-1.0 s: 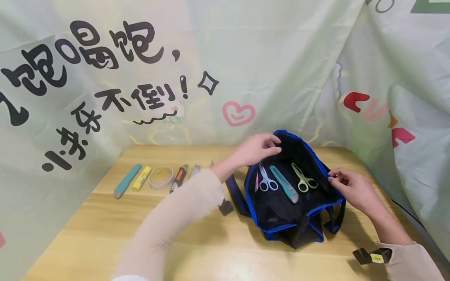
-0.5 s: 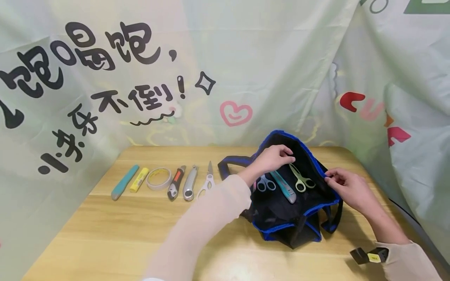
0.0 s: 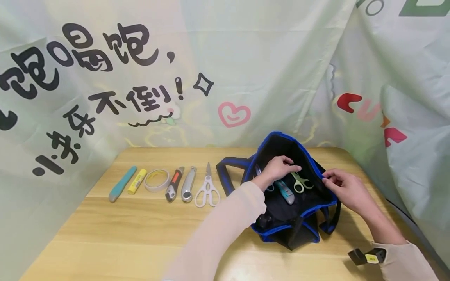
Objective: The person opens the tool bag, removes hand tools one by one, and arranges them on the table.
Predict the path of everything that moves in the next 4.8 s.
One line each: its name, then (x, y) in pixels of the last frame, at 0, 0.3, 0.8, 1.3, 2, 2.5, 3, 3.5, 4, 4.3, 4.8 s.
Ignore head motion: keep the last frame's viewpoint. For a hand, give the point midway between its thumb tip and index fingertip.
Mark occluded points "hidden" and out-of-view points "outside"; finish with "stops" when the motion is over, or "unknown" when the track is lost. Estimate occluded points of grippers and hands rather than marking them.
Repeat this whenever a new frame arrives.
light green scissors: (299, 180) (299, 180) (302, 181) (305, 183) (299, 190) (297, 187) (292, 184) (293, 184) (287, 177) (284, 173) (275, 165)
left hand: (301, 167) (304, 175) (310, 185) (311, 188) (309, 188) (305, 184) (300, 179) (300, 179) (295, 174) (291, 170) (284, 162)

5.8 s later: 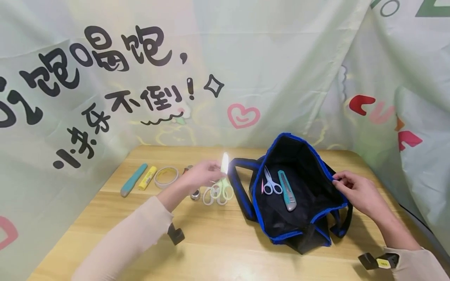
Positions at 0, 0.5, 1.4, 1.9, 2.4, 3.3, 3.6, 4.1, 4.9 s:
light green scissors: (224, 181) (207, 206) (209, 232) (210, 232) (210, 238) stops
left hand: (229, 174) (213, 201) (212, 227) (213, 225) (226, 199) (288, 167) (300, 167) (299, 174) (295, 183)

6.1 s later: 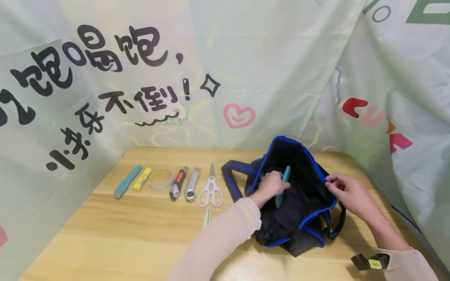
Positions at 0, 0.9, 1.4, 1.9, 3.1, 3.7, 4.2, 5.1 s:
teal utility knife: (283, 187) (276, 168) (240, 165) (211, 175) (184, 228) (184, 230) (186, 224) (186, 224)
left hand: (292, 184) (281, 161) (245, 161) (215, 172) (187, 224) (184, 224) (184, 220) (235, 185)

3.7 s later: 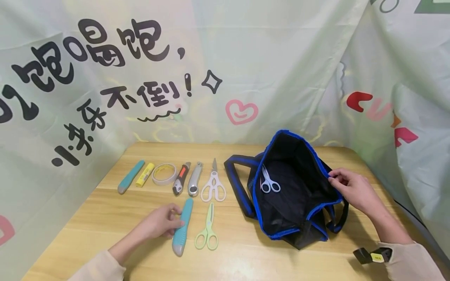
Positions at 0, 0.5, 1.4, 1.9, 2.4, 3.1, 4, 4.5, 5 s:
light blue scissors: (268, 181) (268, 181) (268, 181) (268, 181) (268, 181) (274, 184) (276, 193) (278, 186) (276, 180)
left hand: (185, 220) (185, 216) (236, 182) (276, 172) (296, 171) (283, 184) (282, 187) (287, 181) (286, 174)

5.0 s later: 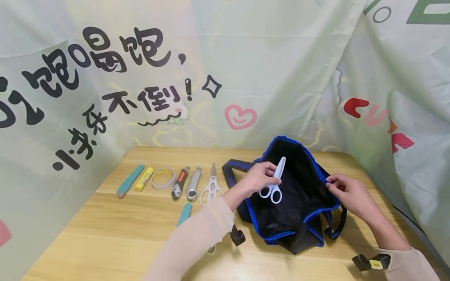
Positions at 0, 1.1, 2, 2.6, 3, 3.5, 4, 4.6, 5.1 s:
light blue scissors: (274, 183) (205, 183) (163, 212) (157, 222) stops
left hand: (284, 178) (216, 175) (171, 208) (165, 220) (164, 217) (180, 191) (212, 179) (264, 175) (288, 181)

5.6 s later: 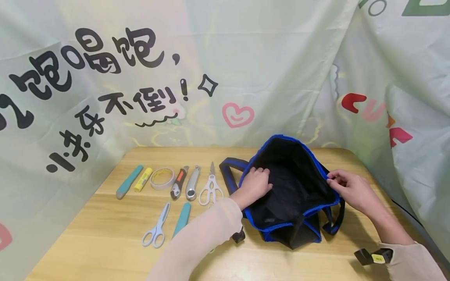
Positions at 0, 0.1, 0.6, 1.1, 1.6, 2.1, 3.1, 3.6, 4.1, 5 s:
pink utility knife: hidden hidden (252, 170) (262, 175) (274, 182) (274, 174) (243, 156) (202, 160) (166, 178) (144, 215)
left hand: (274, 180) (271, 182) (261, 181) (269, 182) (274, 185) (282, 176) (250, 154) (208, 157) (169, 172) (148, 207)

